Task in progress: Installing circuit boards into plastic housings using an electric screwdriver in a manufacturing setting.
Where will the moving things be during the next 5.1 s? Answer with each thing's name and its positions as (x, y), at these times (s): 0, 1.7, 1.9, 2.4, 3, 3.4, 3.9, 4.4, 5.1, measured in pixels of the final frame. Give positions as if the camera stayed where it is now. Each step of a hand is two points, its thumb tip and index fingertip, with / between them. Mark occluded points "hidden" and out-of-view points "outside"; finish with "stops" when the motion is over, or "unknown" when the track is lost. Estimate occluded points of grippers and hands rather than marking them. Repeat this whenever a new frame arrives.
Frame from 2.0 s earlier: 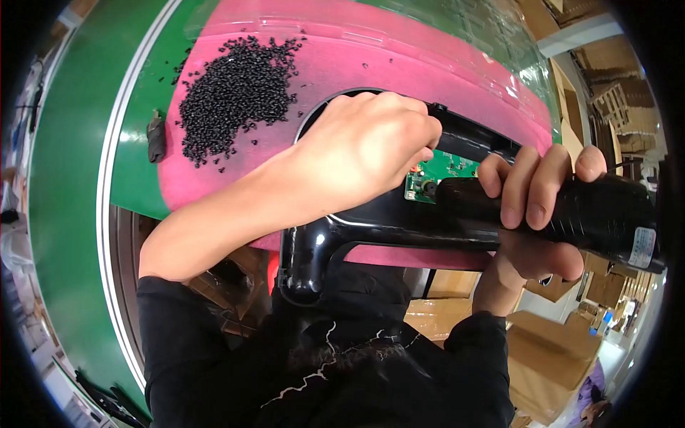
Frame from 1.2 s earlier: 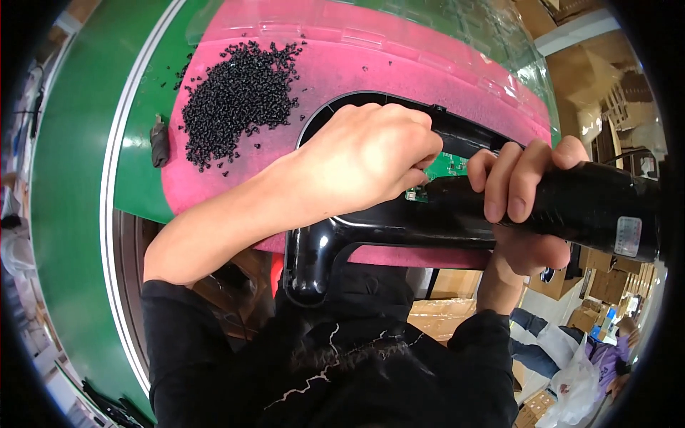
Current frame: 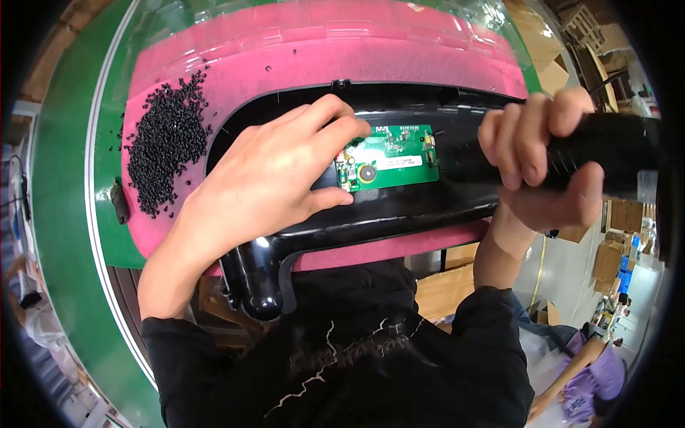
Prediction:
black plastic housing with green circuit board: (369, 193) (46, 244) (50, 255) (55, 287) stops
black electric screwdriver: (567, 155) (497, 57) stops
empty clear plastic tray: (321, 21) (321, 21) (321, 21) (321, 21) (321, 21) (321, 21) (321, 21) outside outside
left hand: (332, 197)/(354, 135) (58, 303)/(54, 281) (48, 292)/(50, 272) unknown
right hand: (603, 182)/(553, 107) (459, 169)/(474, 140) (459, 175)/(473, 147) (459, 167)/(471, 145) (458, 158)/(468, 142) (456, 156)/(465, 143) (466, 77)/(476, 45) (392, 64)/(386, 31) outside

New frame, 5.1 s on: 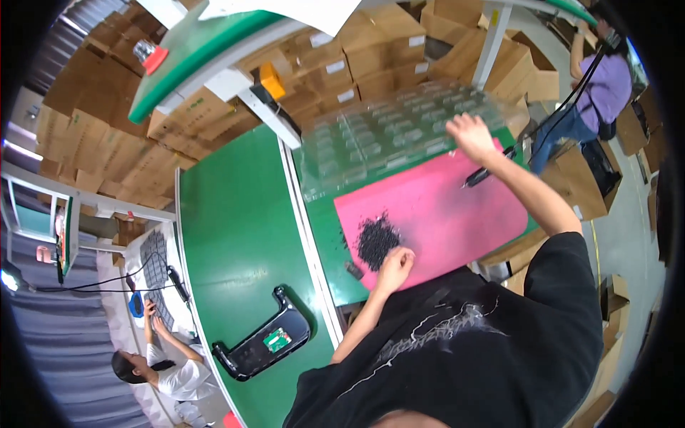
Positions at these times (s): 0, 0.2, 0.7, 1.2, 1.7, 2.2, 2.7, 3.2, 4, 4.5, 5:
empty clear plastic tray: (396, 134) (394, 137) (400, 111) (648, 237) hidden (653, 271) (567, 354) (575, 404) stops
small dark tape-wrapped knife: (354, 270) (352, 271) (346, 274) (329, 263) (439, 257) (546, 241) (510, 257) (528, 280) (507, 296) (515, 286) (457, 273)
left hand: (411, 257)/(411, 255) (369, 264)/(367, 262) (355, 277)/(341, 270) (340, 260)/(315, 258) (432, 197)/(414, 181) (544, 244)/(546, 237) (506, 262)/(506, 257) (524, 285)/(524, 278) (502, 294)/(507, 294) (510, 290)/(511, 285) (457, 275)/(454, 269)
right hand: (457, 144)/(453, 129) (457, 129)/(453, 123) (457, 102)/(451, 90) (614, 173)/(623, 176) unknown

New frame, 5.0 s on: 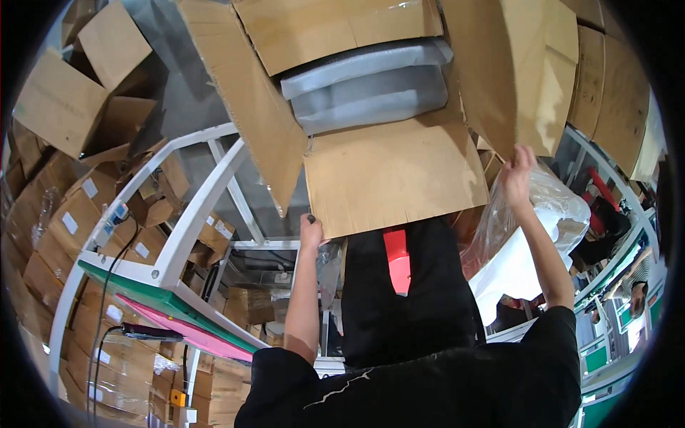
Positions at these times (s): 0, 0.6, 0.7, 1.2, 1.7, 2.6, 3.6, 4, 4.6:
small dark tape-wrapped knife: (311, 218) (292, 210) (292, 208) (321, 182) (200, 156) (281, 115) (386, 146) (317, 226) (295, 223)
taped cardboard box: (369, 96) (375, 91) (376, 91) (347, 78) (367, 63) (382, 41) (299, 15) stops
left hand: (313, 219)/(307, 214) (300, 207)/(301, 204) (300, 205)/(302, 202) (318, 177)/(326, 165) (213, 144)/(194, 153) (295, 109)/(284, 116) (403, 139)/(397, 149) (330, 222)/(333, 227) (306, 214)/(314, 219)
right hand: (511, 162)/(518, 142) (492, 135)/(493, 109) (438, 119)/(441, 99) (307, 148)/(298, 143) (527, 119)/(539, 115) (517, 140)/(517, 140) (485, 162)/(484, 160) (494, 187)/(494, 185) (469, 148)/(465, 139)

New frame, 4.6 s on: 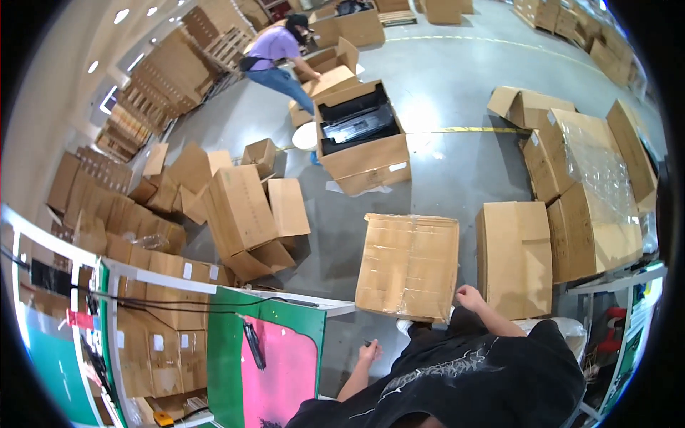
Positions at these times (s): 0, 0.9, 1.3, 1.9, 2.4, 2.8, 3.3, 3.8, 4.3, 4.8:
small dark tape-wrapped knife: (368, 343) (428, 215) (408, 233) (397, 156) (387, 158) (380, 159) (385, 164) (411, 148) (473, 153) (475, 202)
open cardboard box of black housings: (362, 134) (362, 134) (362, 134) (362, 134) (366, 132) (365, 136) (369, 137) (380, 119) (384, 147) (390, 261)
left hand: (377, 339)/(379, 345) (436, 212)/(434, 216) (417, 229)/(419, 233) (400, 152)/(399, 159) (385, 150)/(390, 168) (380, 154)/(382, 160) (388, 159)/(385, 164) (414, 142)/(411, 147) (467, 147)/(463, 156) (469, 203)/(472, 199)
right hand: (458, 294)/(459, 294) (526, 255)/(523, 257) (511, 240)/(509, 244) (480, 138)/(482, 143) (390, 90)/(387, 87) (364, 94)/(366, 90) (366, 93)/(368, 88) (361, 67)/(363, 62) (338, 85)/(337, 79) (327, 235)/(323, 235)

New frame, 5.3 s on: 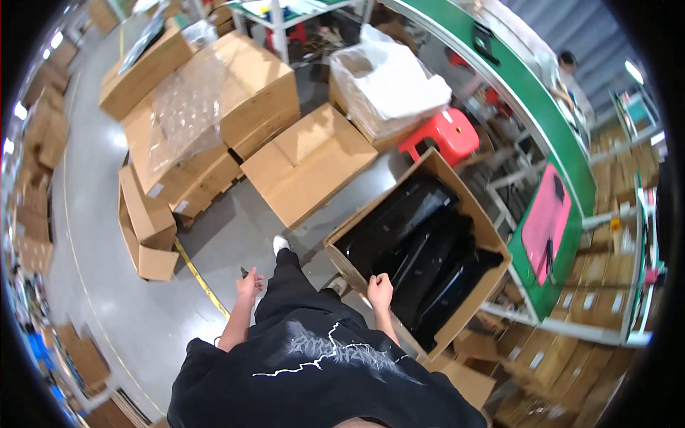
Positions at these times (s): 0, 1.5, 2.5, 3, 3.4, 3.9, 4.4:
small dark tape-wrapped knife: (244, 273) (231, 120) (245, 83) (243, 81) (244, 83) (272, 122) (287, 208)
plain cardboard box of circuit board trays: (308, 164) (308, 168) (302, 192) (303, 212) (300, 204) (300, 213) (301, 215)
left hand: (255, 267)/(262, 276) (238, 115)/(234, 120) (253, 81)/(246, 86) (252, 79)/(245, 85) (252, 80)/(245, 86) (279, 124)/(276, 120) (291, 207)/(289, 209)
right hand: (375, 276)/(377, 282) (316, 174)/(319, 177) (294, 197)/(297, 199) (300, 211)/(309, 210) (277, 223)/(274, 226) (282, 239)/(278, 239) (285, 234)/(281, 235)

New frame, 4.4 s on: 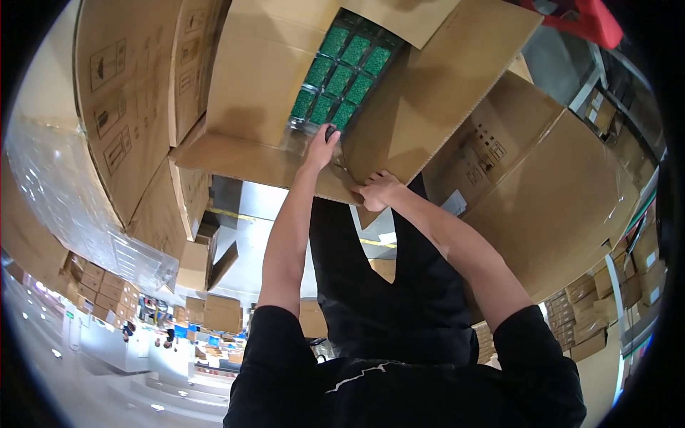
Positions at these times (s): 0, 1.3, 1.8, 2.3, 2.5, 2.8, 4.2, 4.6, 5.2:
small dark tape-wrapped knife: (330, 132) (227, 75) hidden hidden hidden hidden hidden hidden hidden
plain cardboard box of circuit board trays: (342, 102) (334, 112) (338, 113) (338, 130) (344, 129) (329, 128) hidden (330, 131) (340, 126)
clear tray of green circuit boards: (342, 75) (342, 75) (342, 75) (342, 75) (342, 75) (342, 75) (322, 74) (324, 62) (311, 60)
left hand: (338, 132)/(332, 126) (239, 70)/(223, 55) (269, 51)/(243, 44) (250, 134)/(240, 137) (270, 138)/(269, 133) (220, 132)/(217, 122) (271, 117)/(276, 115) (273, 112)/(276, 111) (278, 120)/(270, 119)
right hand: (366, 201)/(355, 192) (372, 197)/(369, 185) (368, 188)/(364, 177) (397, 107)/(398, 89) (390, 49)/(407, 35) (392, 48)/(409, 26) unknown

